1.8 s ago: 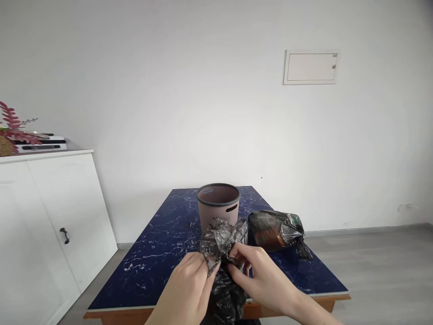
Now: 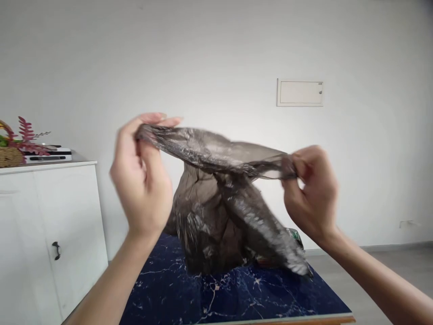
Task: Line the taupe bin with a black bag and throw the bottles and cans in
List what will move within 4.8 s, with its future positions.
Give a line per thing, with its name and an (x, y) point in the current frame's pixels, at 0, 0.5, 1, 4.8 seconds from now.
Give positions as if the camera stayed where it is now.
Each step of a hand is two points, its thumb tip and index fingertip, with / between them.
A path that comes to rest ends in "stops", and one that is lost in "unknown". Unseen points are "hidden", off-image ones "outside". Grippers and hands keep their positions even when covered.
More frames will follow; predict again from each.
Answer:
empty black bin liner: (220, 203) (221, 302) (211, 251) hidden
left hand: (158, 144)/(169, 125) (180, 251)/(192, 250) (172, 218)/(173, 212) (191, 200)/(186, 187)
right hand: (280, 175)/(294, 188) (306, 323)/(300, 313) (275, 236)/(278, 236) unknown

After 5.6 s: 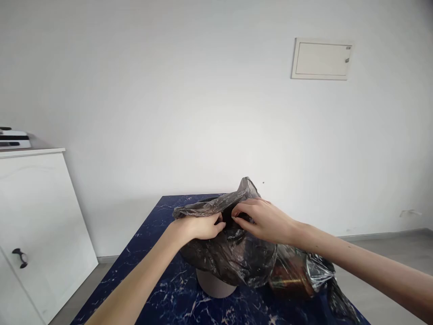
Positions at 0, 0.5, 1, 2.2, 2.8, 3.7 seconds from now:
empty black bin liner: (231, 246) (229, 247) (228, 244) (218, 221) (221, 226) (215, 227)
left hand: (226, 225)/(223, 225) (224, 232)/(220, 229) (243, 218)/(240, 215) (195, 207)/(192, 210) (197, 204)/(201, 208) (185, 221)/(187, 215)
right hand: (238, 219)/(232, 221) (246, 220)/(242, 211) (252, 218)/(249, 213) (235, 200)/(235, 200) (247, 240)/(242, 225) (248, 253)/(240, 255)

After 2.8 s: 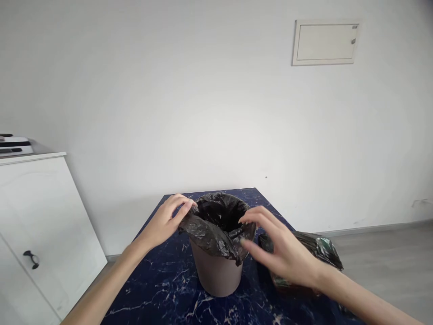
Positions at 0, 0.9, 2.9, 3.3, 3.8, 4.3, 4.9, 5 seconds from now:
empty black bin liner: (218, 226) (214, 225) (217, 230) (219, 231) (239, 200) (264, 190) (269, 195) (269, 195)
taupe plastic bin: (219, 266) (219, 266) (219, 266) (216, 274) (237, 229) (263, 216) (264, 220) (264, 220)
left hand: (192, 203)/(197, 207) (181, 221)/(184, 215) (191, 217)/(191, 215) (178, 248)/(177, 250) (173, 261)/(176, 264) (173, 260)/(176, 263) (178, 255)/(178, 263) (180, 256)/(179, 263)
right hand: (245, 240)/(239, 224) (247, 253)/(239, 255) (238, 195)/(240, 198) (234, 209)/(245, 216) (252, 194)/(253, 196) (278, 187)/(277, 196) (223, 268)/(233, 285) (223, 261)/(230, 279)

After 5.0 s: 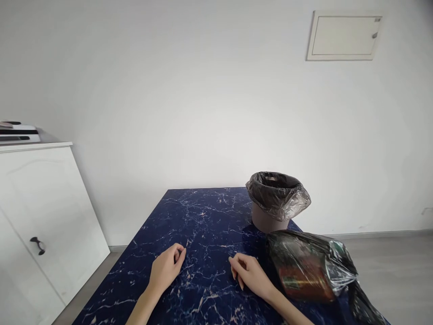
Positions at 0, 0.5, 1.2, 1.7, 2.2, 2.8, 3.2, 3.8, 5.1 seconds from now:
left hand: (185, 250)/(184, 257) (191, 259)/(190, 265) (191, 259)/(190, 267) (192, 259)/(191, 266) (194, 258)/(190, 265) (194, 256)/(191, 261) (193, 256)/(190, 261) (194, 259)/(194, 260) (196, 257)/(189, 279)
right hand: (229, 257)/(237, 276) (229, 260)/(237, 279) (230, 260)/(238, 278) (231, 259)/(238, 277) (230, 256)/(237, 275) (228, 254)/(236, 274) (228, 253)/(236, 273) (229, 253)/(236, 273) (276, 204)/(278, 191)

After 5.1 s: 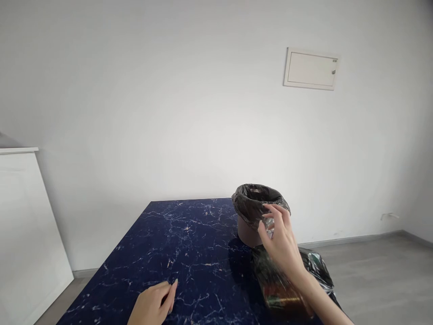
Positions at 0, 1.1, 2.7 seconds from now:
black bag filled with bottles and cans: (288, 284) (283, 292) (218, 290)
left hand: (179, 283)/(169, 312) (181, 289)/(172, 308) outside/(197, 320)
right hand: (261, 221)/(262, 207) (303, 288)/(297, 264) outside/(213, 318)

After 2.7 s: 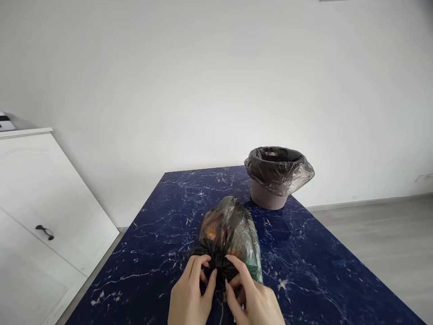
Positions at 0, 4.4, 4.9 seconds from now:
black bag filled with bottles and cans: (229, 240) (206, 263) (221, 253)
right hand: (228, 283)/(225, 260) (254, 216)/(252, 223) (275, 211)/(271, 219)

